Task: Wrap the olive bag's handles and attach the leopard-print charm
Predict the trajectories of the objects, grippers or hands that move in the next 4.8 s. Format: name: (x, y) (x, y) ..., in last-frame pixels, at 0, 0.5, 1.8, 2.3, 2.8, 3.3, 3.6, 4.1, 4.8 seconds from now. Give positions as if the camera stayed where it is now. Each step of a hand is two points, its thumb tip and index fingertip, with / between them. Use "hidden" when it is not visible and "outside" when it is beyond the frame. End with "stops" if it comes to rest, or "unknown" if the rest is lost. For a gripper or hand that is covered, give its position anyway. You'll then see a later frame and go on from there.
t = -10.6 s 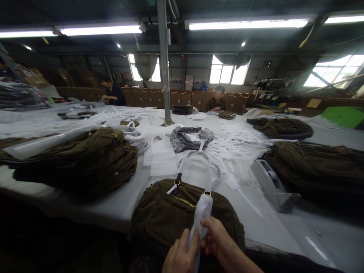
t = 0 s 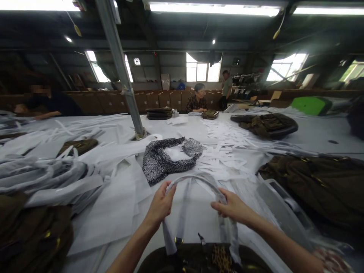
olive handbag with wrapped handles: (202, 262) (187, 214) (175, 203) (180, 222) outside outside outside outside outside
narrow white tie strip: hidden hidden hidden (229, 180) (227, 196) (222, 229) (215, 231) (213, 189) (211, 187)
left hand: (175, 187)/(175, 189) (195, 185)/(194, 184) (193, 159)/(188, 171) (196, 162)/(189, 170) (202, 174)/(189, 183) (214, 198)/(201, 208) (209, 198)/(203, 204) (224, 196)/(214, 203) (210, 180)/(210, 185)
right hand: (215, 205)/(212, 200) (209, 180)/(207, 175) (207, 191)/(204, 190) (230, 173)/(226, 169) (232, 272)/(222, 263) (216, 213)/(201, 207) (234, 262)/(216, 227) (232, 191)/(221, 183) (212, 185)/(215, 200)

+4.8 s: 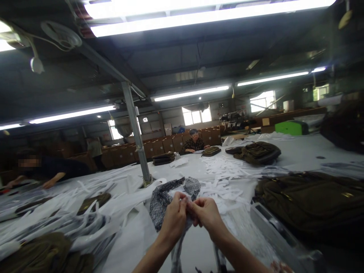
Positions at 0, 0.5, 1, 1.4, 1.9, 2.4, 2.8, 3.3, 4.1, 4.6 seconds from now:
olive handbag with wrapped handles: (177, 259) (180, 257) (180, 247) (179, 240) outside outside outside outside outside outside
narrow white tie strip: (187, 202) (191, 204) (192, 197) (192, 190) (189, 184) (184, 187) (183, 185) (187, 190) (187, 206) (187, 206)
left hand: (186, 198)/(187, 202) (192, 200)/(192, 206) (191, 193)/(189, 195) (191, 186)/(189, 188) (186, 178)/(186, 181) (177, 176)/(178, 181) (180, 232)/(173, 223) (182, 261)/outside outside outside
right hand: (187, 201)/(191, 212) (191, 200)/(193, 208) (193, 195)/(193, 197) (193, 191)/(192, 194) (188, 203)/(184, 193) (189, 200)/(180, 196) (182, 195)/(178, 192) (189, 199)/(190, 188) (213, 251)/(210, 257) unknown

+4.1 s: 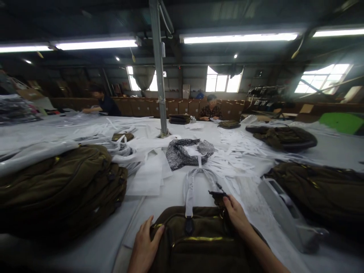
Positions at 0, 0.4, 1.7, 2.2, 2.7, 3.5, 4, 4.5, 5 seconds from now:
olive handbag with wrapped handles: (202, 244) (201, 252) hidden (210, 238) (205, 240) (193, 242) stops
small white wrapping strip: hidden hidden (234, 183) (236, 185) (226, 183) (160, 211) (155, 219) (153, 219) (152, 221)
left hand: (159, 225)/(152, 216) (153, 234)/(156, 223) unknown

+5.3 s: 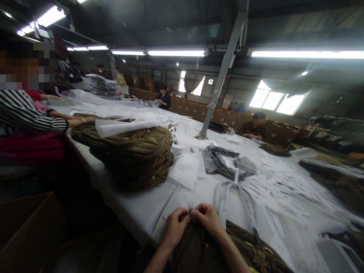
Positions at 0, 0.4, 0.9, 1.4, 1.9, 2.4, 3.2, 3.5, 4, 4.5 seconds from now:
olive handbag with wrapped handles: (229, 252) (228, 252) (228, 251) (230, 253) (230, 253) (230, 254) (230, 256) (231, 257) (232, 258) (232, 261)
small white wrapping strip: (190, 212) (190, 212) (190, 212) (191, 213) (192, 212) (192, 213) (191, 215) (193, 214) (195, 214) (195, 218)
left hand: (191, 214)/(191, 215) (188, 216)/(190, 215) (188, 214)/(186, 219) (190, 216)/(191, 217) (188, 217)/(190, 217) (187, 217)/(189, 220) (188, 220)/(188, 223) (188, 218)/(190, 217) (190, 228)/(198, 222) (189, 222)/(191, 219)
right hand: (193, 210)/(194, 214) (192, 214)/(192, 216) (196, 212)/(193, 207) (194, 214)/(193, 219) (194, 216)/(191, 218) (194, 216)/(193, 222) (195, 218)/(194, 224) (195, 216)/(193, 221) (195, 217)/(196, 223) (193, 214)/(193, 221)

